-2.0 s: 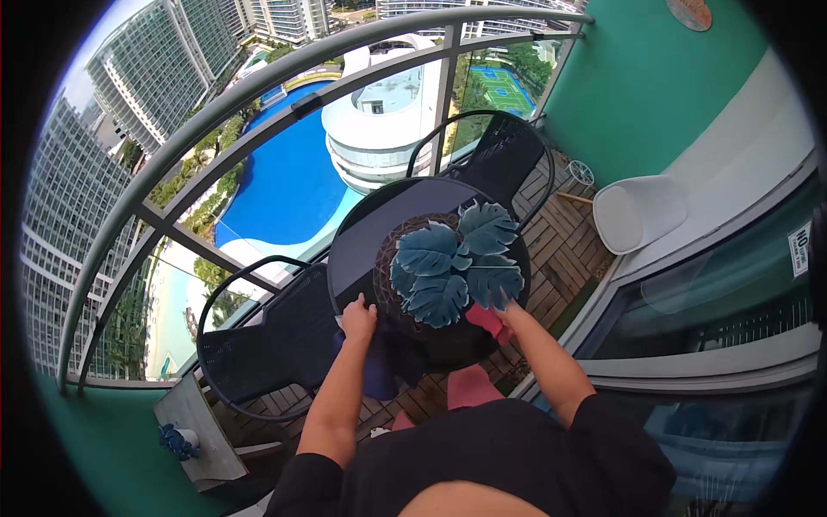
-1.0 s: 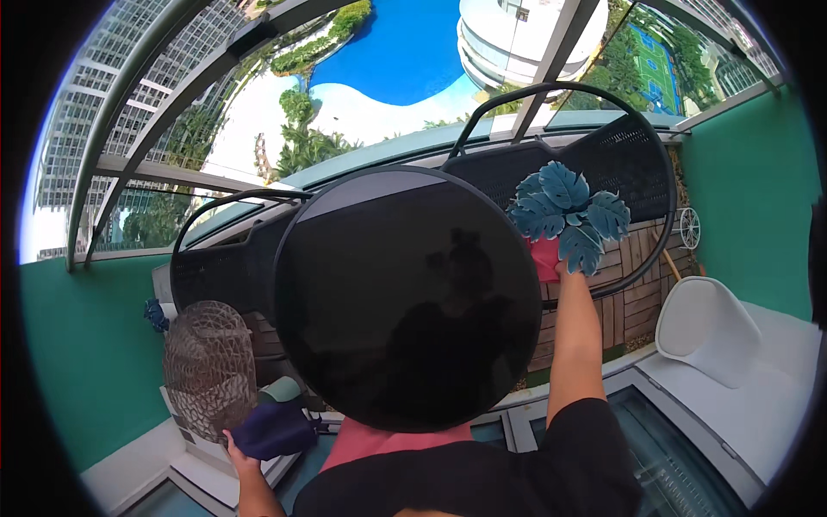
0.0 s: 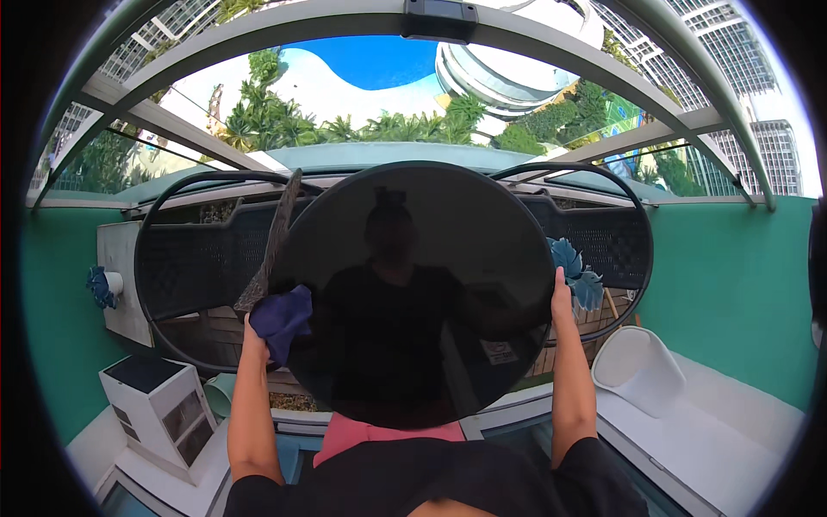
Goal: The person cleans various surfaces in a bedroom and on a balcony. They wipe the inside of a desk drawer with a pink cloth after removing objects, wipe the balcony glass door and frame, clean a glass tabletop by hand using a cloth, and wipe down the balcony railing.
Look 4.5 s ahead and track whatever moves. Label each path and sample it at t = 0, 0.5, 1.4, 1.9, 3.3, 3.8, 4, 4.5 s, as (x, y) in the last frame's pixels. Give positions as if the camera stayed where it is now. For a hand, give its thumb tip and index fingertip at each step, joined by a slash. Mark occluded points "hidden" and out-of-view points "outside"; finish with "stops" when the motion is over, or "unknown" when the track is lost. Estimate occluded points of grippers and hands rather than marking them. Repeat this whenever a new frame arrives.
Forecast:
round brown woven placemat: (274, 246) (256, 236) hidden hidden hidden hidden hidden hidden
coral pink cloth: hidden hidden (590, 119) (491, 155) (556, 127) (634, 134) (511, 77) (601, 156)
navy blue cloth: (280, 321) (281, 277) (374, 400) (350, 409) (383, 389) (393, 391) (394, 386) (392, 394)
round black glass table: (413, 295) (412, 262) (397, 260) (394, 262) (439, 242) (448, 242) (461, 237) (463, 270)
left hand: (274, 306)/(288, 302) (266, 262)/(286, 258) (357, 408)/(357, 394) (367, 424)/(364, 416) (372, 375)/(362, 357) (373, 372)/(364, 353) (376, 363)/(361, 347) (367, 370)/(359, 347)
right hand: (560, 269)/(544, 278) (554, 236)/(542, 250) (586, 141)/(591, 124) (466, 164)/(454, 155) (563, 124)/(556, 126) (618, 128)/(620, 116) (479, 84)/(465, 70) (599, 150)/(592, 128)

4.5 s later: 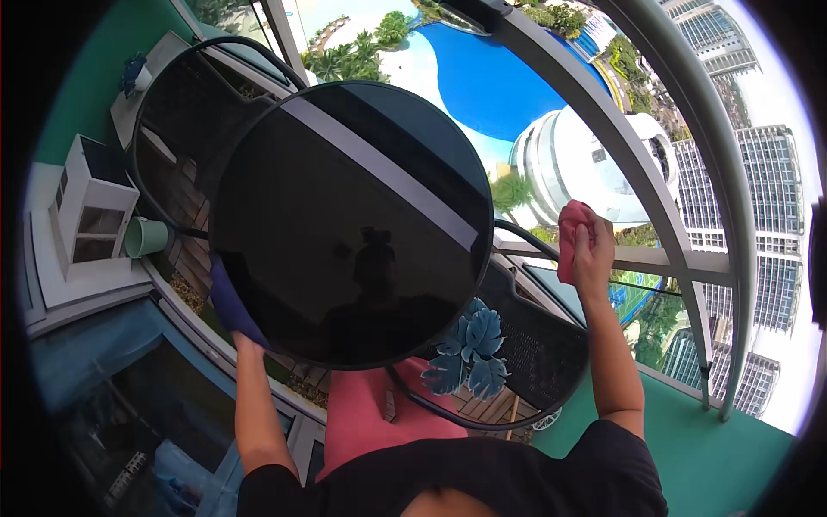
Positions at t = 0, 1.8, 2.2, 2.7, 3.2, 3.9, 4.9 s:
coral pink cloth: (574, 237) (360, 169) (362, 220) (441, 307) (371, 338) (239, 211) (426, 55)
navy blue cloth: (233, 305) (184, 219) (198, 227) (211, 235) (221, 231) (205, 236) (230, 128)
round black glass table: (350, 225) (310, 202) (330, 214) (347, 225) (351, 224) (354, 231) (354, 231)
left hand: (228, 265)/(241, 247) (220, 197)/(223, 185) (222, 210)/(231, 201) (222, 224)/(239, 217) (240, 226)/(257, 224) (220, 212)/(230, 210) (190, 87)/(201, 75)
right hand: (575, 230)/(581, 206) (311, 185)/(330, 158) (320, 218)/(349, 196) (408, 279)/(442, 272) (347, 324)/(379, 313) (215, 226)/(215, 207) (408, 51)/(430, 54)

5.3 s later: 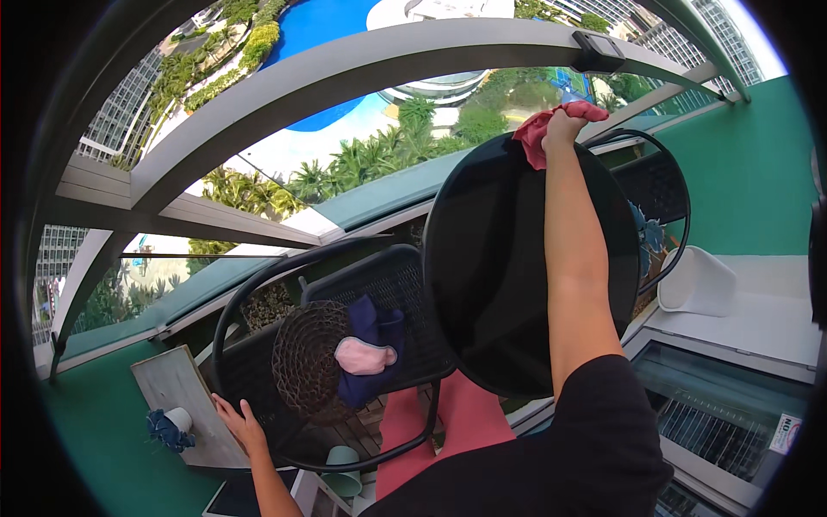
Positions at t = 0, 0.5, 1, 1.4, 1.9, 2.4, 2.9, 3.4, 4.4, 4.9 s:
coral pink cloth: (553, 128) (403, 114) (273, 202) (344, 214) (427, 413) (441, 414) (368, 400) (340, 418) (385, 371) hidden
pale pink cloth with gray trim: (364, 355) (364, 355) (364, 355) (364, 355) (364, 355) (364, 355) (364, 355) (357, 383) (427, 273) (596, 305)
left hand: (239, 402)/(213, 394) (244, 408)/(212, 401) (249, 405)/(214, 396) (250, 407)/(215, 396) (238, 399)/(235, 398) (238, 398)/(236, 397) (344, 397)/(318, 375) (339, 407)/(334, 392) (359, 327)/(372, 329) (370, 317)/(387, 315)
right hand: (550, 107)/(569, 102) (404, 116)/(419, 88) (290, 197)/(287, 165) (351, 196)/(368, 187) (431, 392)/(430, 394) (440, 405)/(432, 411) (379, 399)/(381, 389) (359, 386)/(367, 377) (392, 307)/(389, 268) (570, 293)/(598, 271)

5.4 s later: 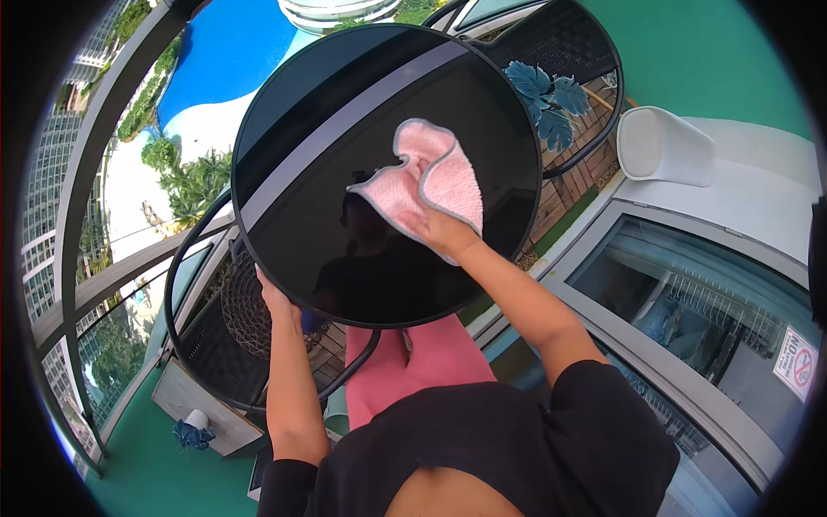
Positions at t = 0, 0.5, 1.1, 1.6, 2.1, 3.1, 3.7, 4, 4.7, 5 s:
artificial plant with blue-green leaves: (545, 103) (545, 103) (545, 103) (545, 103) (545, 103) (545, 103) (564, 108) (626, 102) (430, 161) (432, 150)
round brown woven placemat: (256, 300) (256, 300) (256, 300) (283, 290) (290, 277) (202, 238) (405, 148) (407, 158) stops
coral pink cloth: hidden hidden (301, 334) (274, 346) (271, 328) (323, 461) (381, 282) (395, 279) (394, 284) (426, 375)
pale pink cloth with gray trim: (424, 185) (452, 270) (294, 235) (474, 371) (482, 379) (510, 184) (511, 156) (583, 158) (566, 172) (557, 180)
left hand: (259, 260)/(276, 252) (257, 259)/(274, 248) (276, 323)/(257, 316) (262, 320)/(231, 303) (257, 294)/(241, 271) (158, 462)/(138, 428) (343, 257)/(331, 248) (360, 263)/(322, 245) (370, 268)/(328, 249) (427, 348)/(416, 316)
right hand: (411, 219)/(416, 179) (428, 296)/(438, 261) (288, 286)/(267, 262) (478, 341)/(475, 347) (491, 358)/(487, 357) (523, 161)/(520, 161) (527, 132)/(523, 135) (586, 127)/(575, 127) (454, 150)/(447, 152) (542, 141)/(539, 134)

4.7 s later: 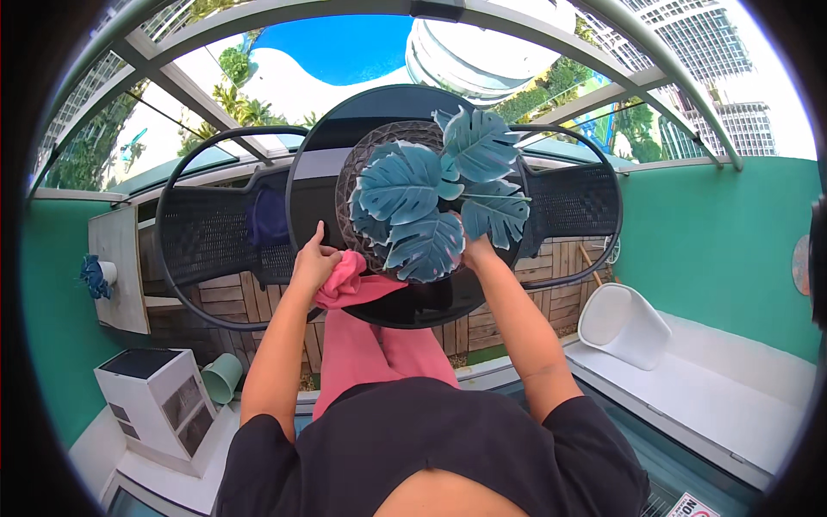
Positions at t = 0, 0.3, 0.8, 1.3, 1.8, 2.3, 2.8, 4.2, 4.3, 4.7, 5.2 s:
coral pink cloth: (349, 282) (328, 364) (423, 375) (449, 374) (377, 371) (257, 433) (264, 403) (664, 390) (673, 374) (659, 358) (639, 366)
navy blue cloth: (269, 213) (269, 213) (269, 213) (269, 213) (269, 213) (284, 204) (279, 225) (668, 395) (648, 400) (674, 330) (683, 300)
pale pink cloth with gray trim: (524, 284) (513, 284) (550, 282) (545, 290) (449, 363) (300, 244) (285, 259) (666, 417) (678, 374) (653, 321) (662, 305)
left hand: (341, 257)/(322, 224) (343, 341)/(349, 315) (428, 354)/(426, 343) (448, 352)/(442, 341) (378, 360)/(362, 341) (270, 441)/(267, 436) (261, 436)/(254, 431) (691, 411)/(708, 344) (696, 372)/(699, 321) (658, 310)/(659, 304) (666, 297)/(664, 290)
right hand: (452, 216)/(446, 216) (517, 247)/(518, 243) (565, 264)/(562, 273) (561, 273)/(549, 278) (425, 334)/(429, 338) (290, 228)/(293, 224) (284, 246)/(291, 233) (639, 402)/(636, 381) (659, 394)/(657, 375) (673, 349)/(668, 342) (644, 360)/(651, 363)

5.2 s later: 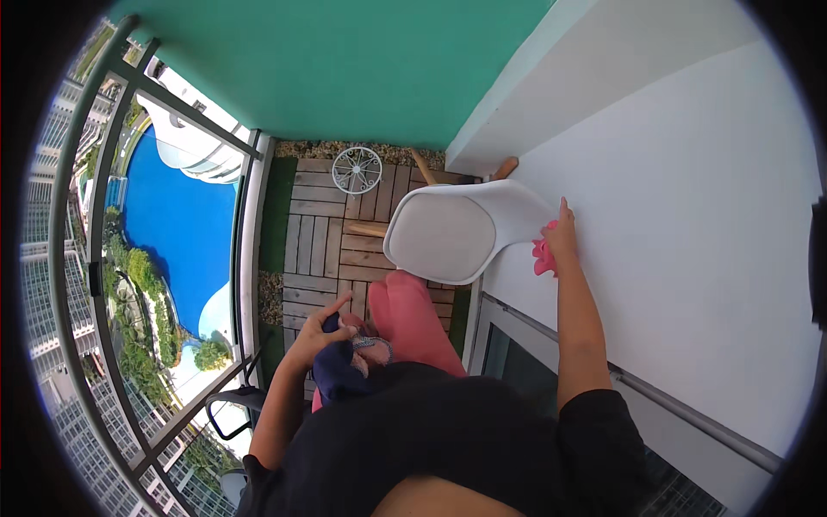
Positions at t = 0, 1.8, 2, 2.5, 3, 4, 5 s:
coral pink cloth: (547, 249) (536, 161) (490, 187) (96, 180) (139, 417) (139, 98) (95, 400)
navy blue cloth: (336, 364) (344, 273) (343, 297) (226, 388) (209, 474) (121, 252) (165, 408)
pale pink cloth with gray trim: (367, 349) (364, 269) (366, 286) (216, 353) (222, 448) (146, 236) (182, 368)
white plastic chair with wooden legs: (463, 230) (474, 209) (452, 206) (452, 206) hidden hidden hidden
left hand: (351, 335)/(350, 297) (345, 261)/(337, 242) (344, 281)/(327, 252) (205, 371)/(187, 363) (222, 467)/(217, 468) (128, 248)/(124, 246) (180, 390)/(183, 394)
right hand: (543, 229)/(560, 204) (531, 138)/(542, 132) (485, 166)/(486, 160) (89, 143)/(88, 134) (150, 439)/(137, 437) (151, 102)/(136, 100) (126, 443)/(105, 447)

